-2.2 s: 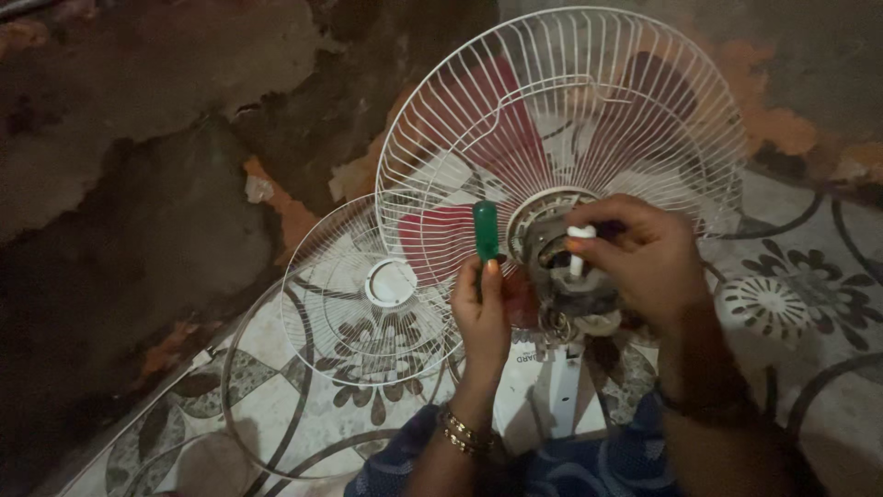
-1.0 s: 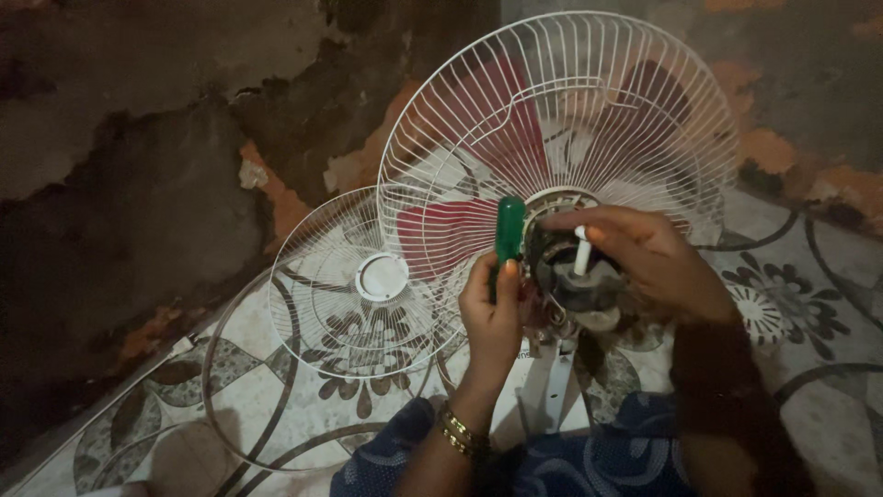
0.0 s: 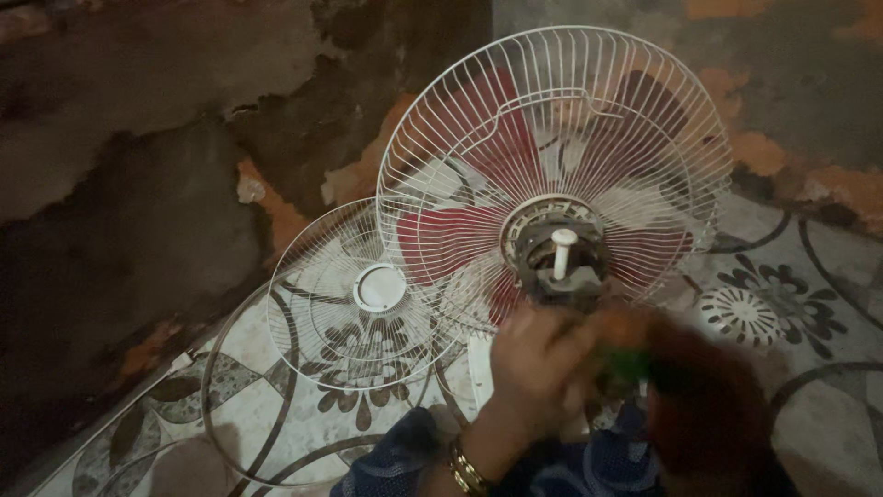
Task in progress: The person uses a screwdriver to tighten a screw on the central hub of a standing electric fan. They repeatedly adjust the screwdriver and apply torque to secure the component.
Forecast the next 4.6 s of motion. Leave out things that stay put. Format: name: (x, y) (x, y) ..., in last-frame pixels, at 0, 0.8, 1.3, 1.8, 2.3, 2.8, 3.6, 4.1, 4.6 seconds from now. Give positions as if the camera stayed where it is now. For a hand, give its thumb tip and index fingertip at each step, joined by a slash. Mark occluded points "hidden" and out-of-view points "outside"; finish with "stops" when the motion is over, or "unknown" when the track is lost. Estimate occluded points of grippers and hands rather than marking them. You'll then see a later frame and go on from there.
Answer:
green-handled screwdriver: (621, 363) (615, 377) (656, 242) (667, 284) (644, 326) (647, 304) (641, 276) (603, 250) (588, 256)
left hand: (597, 353)/(596, 327) (607, 365)/(622, 314) (588, 332)/(584, 291) (589, 311)/(592, 287) (648, 371)/(635, 313) (665, 355)/(679, 335) (708, 333)/(721, 324) (653, 322)/(648, 281) (637, 325)/(617, 304)
right hand: (653, 345)/(648, 312) (614, 440)/(655, 387) (621, 208)/(618, 219) (645, 235)/(625, 259) (627, 282)/(619, 277) (621, 304)/(628, 286) (651, 313)/(638, 285) (654, 287)/(619, 258) (610, 298)/(596, 263)

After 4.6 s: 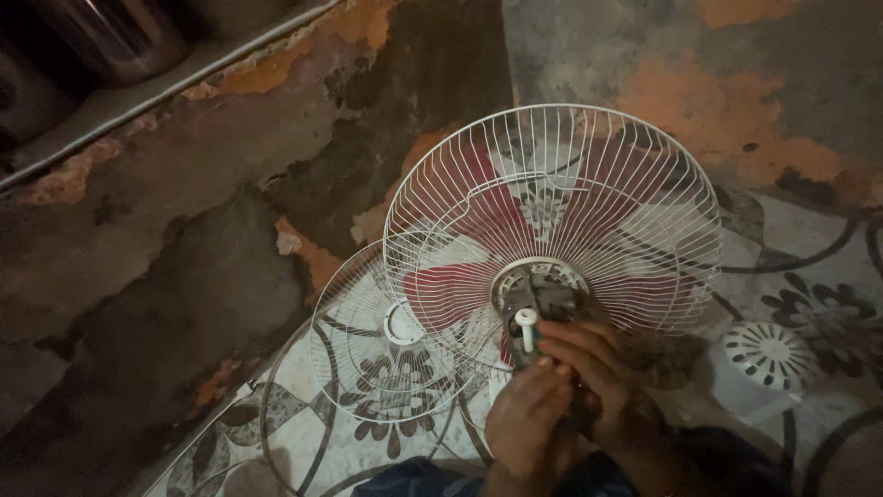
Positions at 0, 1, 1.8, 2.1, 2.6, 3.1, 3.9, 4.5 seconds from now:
green-handled screwdriver: (545, 335) (538, 342) (558, 354) (537, 357) (560, 368) (563, 362) (558, 371) (554, 364)
left hand: (593, 405)/(565, 389) (573, 416)/(562, 395) (578, 416)/(572, 394) (589, 405)/(525, 393) (586, 421)/(570, 381) (595, 429)/(571, 389) (585, 427)/(574, 391) (598, 421)/(546, 390)
right hand: (559, 383)/(554, 341) (542, 376)/(548, 342) (555, 376)/(569, 336) (551, 396)/(551, 363) (566, 406)/(566, 355) (574, 400)/(562, 349) (563, 407)/(554, 354) (576, 408)/(555, 348)

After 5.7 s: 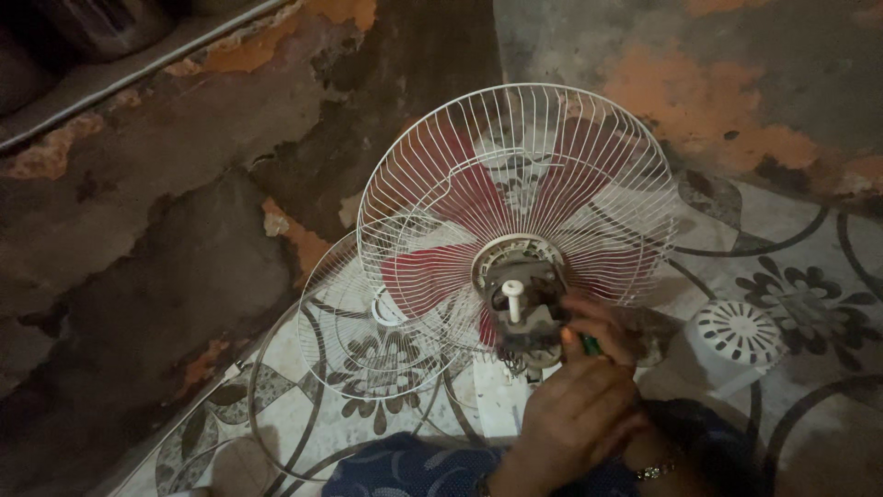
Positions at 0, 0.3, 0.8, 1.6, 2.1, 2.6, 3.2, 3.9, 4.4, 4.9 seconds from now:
green-handled screwdriver: (589, 344) (585, 349) (625, 370) (634, 336) (623, 338) (633, 324) (658, 284) (597, 223) (614, 246) (632, 261)
left hand: (641, 423)/(631, 387) (654, 430)/(639, 391) (642, 445)/(625, 388) (562, 363)/(558, 340) (567, 365)/(556, 335) stops
right hand: (563, 330)/(569, 322) (563, 344)/(572, 335) (587, 324)/(585, 311) (619, 299)/(602, 308) (607, 295)/(584, 302) (621, 284)/(600, 302) (646, 245)/(615, 270) (566, 243)/(563, 246) (574, 255)/(568, 259) (577, 258)/(572, 259)

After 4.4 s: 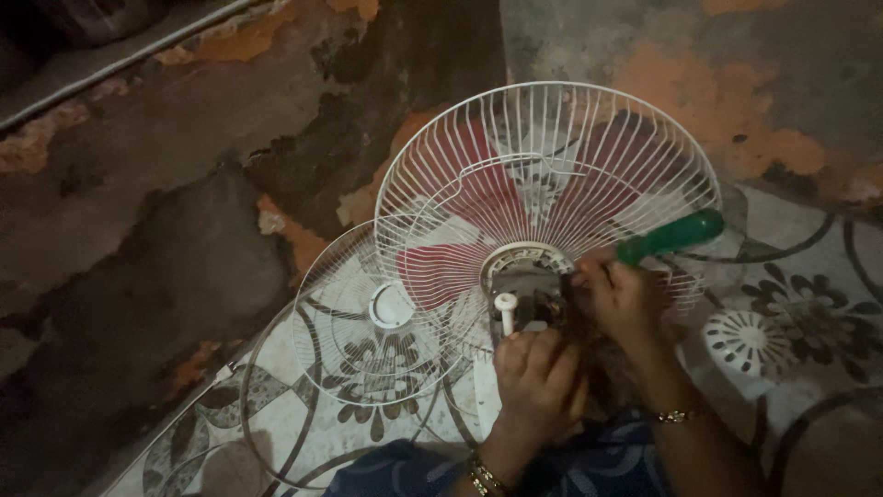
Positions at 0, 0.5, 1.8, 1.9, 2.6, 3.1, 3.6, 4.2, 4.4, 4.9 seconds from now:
green-handled screwdriver: (628, 251) (646, 267) (633, 244) (619, 252) (616, 262) (638, 299) (619, 332) (609, 345) (616, 341) (631, 346)
left hand: (584, 372)/(574, 343) (583, 372)/(571, 346) (591, 380)/(582, 346) (590, 375)/(579, 345) (589, 378)/(579, 348) (592, 377)/(583, 343) (586, 380)/(579, 347) (628, 405)/(641, 370) (633, 397)/(650, 371) (651, 416)/(666, 360)
right hand: (586, 260)/(579, 263) (589, 263)/(583, 264) (575, 247)/(571, 246) (564, 251)/(560, 248) (567, 255)/(564, 248) (584, 271)/(580, 265) (578, 301)/(583, 287) (571, 313)/(573, 291) (586, 324)/(592, 278) (599, 336)/(615, 305)

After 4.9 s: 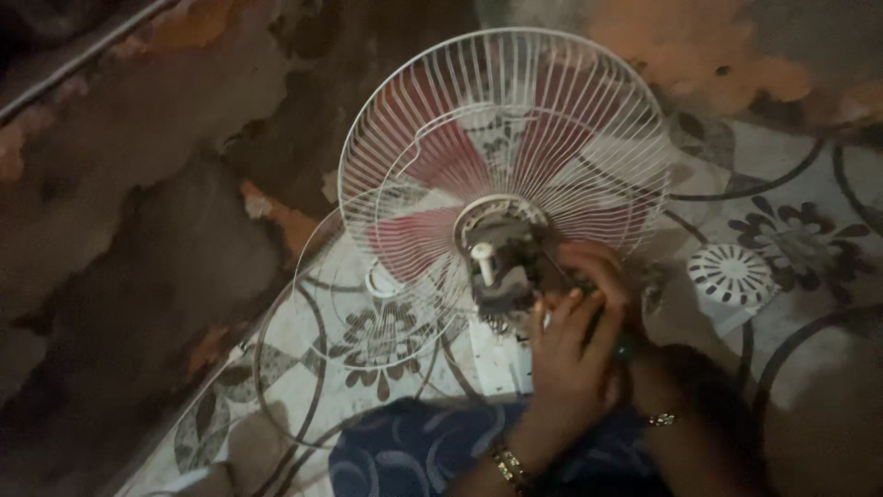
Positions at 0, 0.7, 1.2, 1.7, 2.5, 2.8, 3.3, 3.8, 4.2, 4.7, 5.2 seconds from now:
green-handled screwdriver: (586, 297) (580, 339) (579, 320) (622, 332) (600, 334) (617, 334) (632, 330) (626, 333) (598, 333) (627, 350) (598, 342)
left hand: (610, 361)/(615, 305) (643, 423)/(630, 368) (609, 421)/(607, 375) (645, 416)/(656, 382) (603, 429)/(595, 381) (600, 433)/(599, 401) (598, 441)/(597, 410) (611, 443)/(613, 411) (606, 431)/(606, 409) (617, 446)/(618, 413) (625, 443)/(612, 405)
right hand: (557, 291)/(569, 259) (571, 335)/(575, 308) (566, 317)/(567, 293) (600, 317)/(610, 305) (580, 321)/(587, 308) (595, 307)/(603, 304) (610, 301)/(614, 301) (605, 308)/(610, 307) (573, 309)/(579, 304) (601, 319)/(591, 312) (575, 331)/(582, 313)

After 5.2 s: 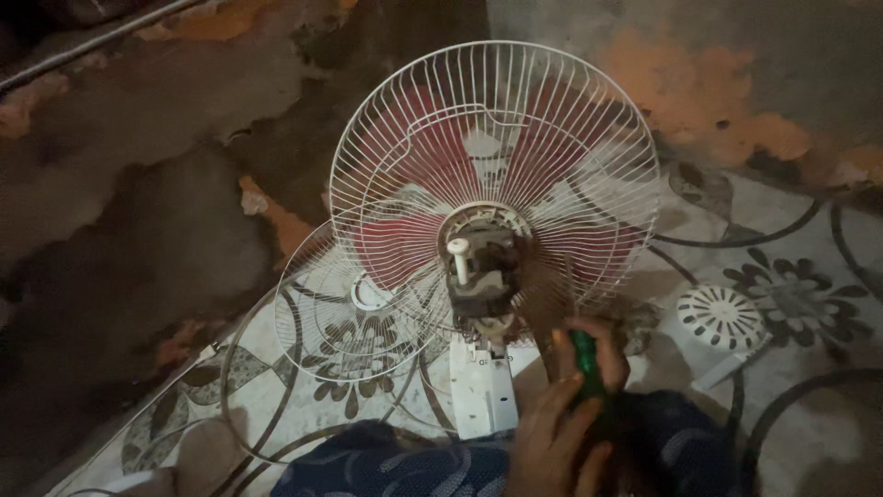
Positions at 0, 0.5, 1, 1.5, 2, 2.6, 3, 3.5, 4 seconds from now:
green-handled screwdriver: (584, 348) (542, 319) (495, 225) (481, 218) (495, 202) (511, 197) (458, 221) (479, 221) (472, 214)
left hand: (599, 450)/(590, 408) (583, 417)/(590, 365) (494, 243)/(490, 214) (487, 224)/(469, 213) (482, 221)/(469, 202) (473, 241)/(447, 185) (423, 254)/(432, 199) (427, 242)/(429, 216) (451, 251)/(465, 220)
right hand: (562, 338)/(572, 320) (534, 329)/(537, 297) (495, 185)/(457, 191) (484, 178)/(436, 187) (491, 194)/(470, 202) (483, 200)/(487, 186) (456, 218)/(479, 175) (491, 215)/(511, 198) (466, 218)/(494, 185)

